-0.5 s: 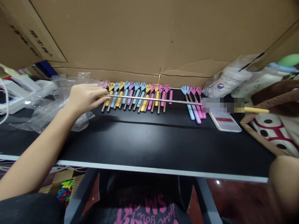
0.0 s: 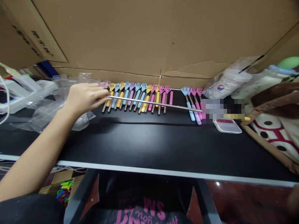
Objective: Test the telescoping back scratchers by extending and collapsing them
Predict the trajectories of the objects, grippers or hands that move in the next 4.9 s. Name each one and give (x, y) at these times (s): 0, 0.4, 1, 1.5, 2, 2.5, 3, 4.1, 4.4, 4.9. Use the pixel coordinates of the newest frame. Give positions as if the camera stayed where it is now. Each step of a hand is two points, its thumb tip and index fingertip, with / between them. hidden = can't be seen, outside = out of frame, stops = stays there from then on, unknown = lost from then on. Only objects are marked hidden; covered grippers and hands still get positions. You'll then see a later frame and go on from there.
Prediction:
yellow telescoping back scratcher: (170, 106) (175, 104) (176, 101) (174, 101) (173, 108) (173, 109) (164, 105) (166, 112) (167, 115) (168, 112)
left hand: (111, 97)/(105, 97) (110, 96)/(104, 97) (109, 95)/(102, 96) (108, 95)/(101, 96) (117, 102)/(112, 102) (124, 104)/(119, 104) (115, 101)/(110, 102) (130, 109)/(128, 105) (131, 111)/(125, 110) (133, 109)/(130, 106)

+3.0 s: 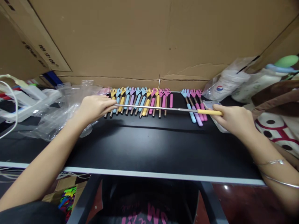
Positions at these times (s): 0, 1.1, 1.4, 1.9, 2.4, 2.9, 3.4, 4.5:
yellow telescoping back scratcher: (164, 108) (167, 115) (168, 117) (169, 114) (166, 112) (168, 113) (168, 118) (168, 122)
left hand: (117, 107)/(111, 108) (131, 113)/(129, 110) (132, 115)/(126, 115) (134, 113)/(132, 111) (132, 109)/(130, 105) (128, 108)/(127, 110) (136, 113)/(135, 113) (145, 125)/(145, 118)
right hand: (212, 114)/(216, 116) (200, 119)/(203, 119) (200, 121)/(202, 121) (201, 118)/(200, 117) (195, 119)/(202, 119) (197, 120)/(203, 120) (189, 124)/(193, 124) (181, 126)/(181, 123)

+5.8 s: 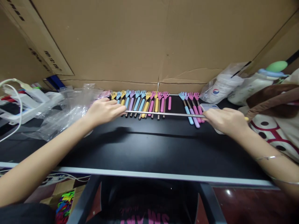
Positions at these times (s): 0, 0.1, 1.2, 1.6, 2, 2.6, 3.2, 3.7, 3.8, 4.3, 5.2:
yellow telescoping back scratcher: (174, 114) (174, 116) (173, 114) (173, 109) (172, 115) (169, 119) (167, 116) (166, 112) (165, 112) (164, 117) (167, 127)
left hand: (129, 112)/(121, 114) (124, 111)/(116, 113) (110, 109)/(104, 108) (107, 103)/(105, 101) (108, 112)/(102, 112) (132, 118)/(125, 119) (141, 115)/(137, 114) (135, 112)/(130, 110) (136, 112)/(130, 111) (135, 113)/(130, 114) (155, 126)/(149, 126)
right hand: (199, 118)/(206, 119) (204, 119)/(212, 120) (222, 118)/(227, 118) (228, 113)/(234, 114) (227, 114)/(238, 119) (201, 118)/(204, 119) (191, 117)/(194, 118) (196, 115)/(203, 118) (195, 116)/(202, 118) (194, 121)/(198, 122) (176, 128)/(181, 127)

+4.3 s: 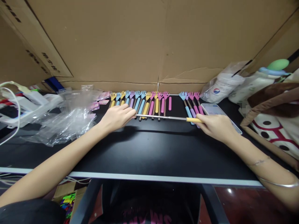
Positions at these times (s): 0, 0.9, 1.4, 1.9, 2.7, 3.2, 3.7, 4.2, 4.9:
yellow telescoping back scratcher: (165, 118) (168, 129) (168, 114) (168, 105) (169, 106) (169, 106) (170, 112) (171, 118) (169, 116)
left hand: (136, 115)/(130, 116) (155, 128)/(150, 128) (133, 113)/(130, 113) (112, 104)/(108, 106) unknown
right hand: (195, 121)/(199, 122) (177, 129)/(182, 128) (196, 118)/(205, 120) (216, 111)/(225, 113) (225, 115)/(231, 115) (218, 114)/(224, 116) (205, 118)/(210, 119) (196, 120)/(199, 123) (198, 119)/(199, 116)

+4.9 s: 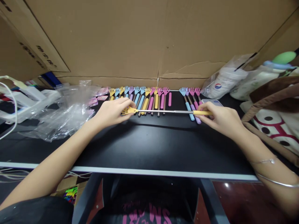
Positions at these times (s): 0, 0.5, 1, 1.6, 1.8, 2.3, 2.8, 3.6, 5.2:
yellow telescoping back scratcher: (169, 111) (168, 111) (167, 111) (166, 111) (167, 111) (166, 115) (167, 122) (170, 127) (171, 105)
left hand: (133, 112)/(132, 108) (131, 111)/(131, 107) (131, 110)/(132, 107) (131, 110)/(132, 109) (132, 110)/(132, 109) (140, 114)/(138, 114) (149, 123)/(148, 121) (154, 129)/(153, 125) (107, 105)/(106, 107)
right hand: (198, 115)/(199, 111) (201, 116)/(202, 113) (201, 116)/(202, 115) (197, 116)/(195, 115) (198, 116)/(195, 114) (191, 120)/(189, 117) (182, 125)/(183, 123) (180, 128)/(181, 126) (224, 109)/(224, 110)

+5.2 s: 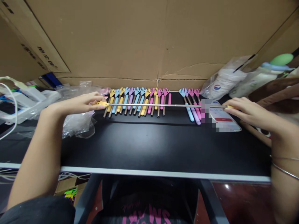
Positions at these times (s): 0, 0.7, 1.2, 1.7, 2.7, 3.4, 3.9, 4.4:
yellow telescoping back scratcher: (170, 106) (168, 107) (163, 103) (170, 103) (168, 108) (168, 109) (166, 109) (165, 108)
left hand: (107, 106)/(105, 107) (105, 110)/(100, 110) (99, 98)/(94, 96) (106, 99)/(104, 98) (112, 105)/(110, 104) (118, 107)/(119, 107) (114, 105)/(111, 108) unknown
right hand: (223, 110)/(223, 111) (220, 115)/(224, 113) (216, 111)/(223, 114) (226, 109)/(226, 111) (209, 112)/(210, 113) (207, 112)/(209, 113) (212, 113)/(220, 115) (207, 113)/(218, 116)

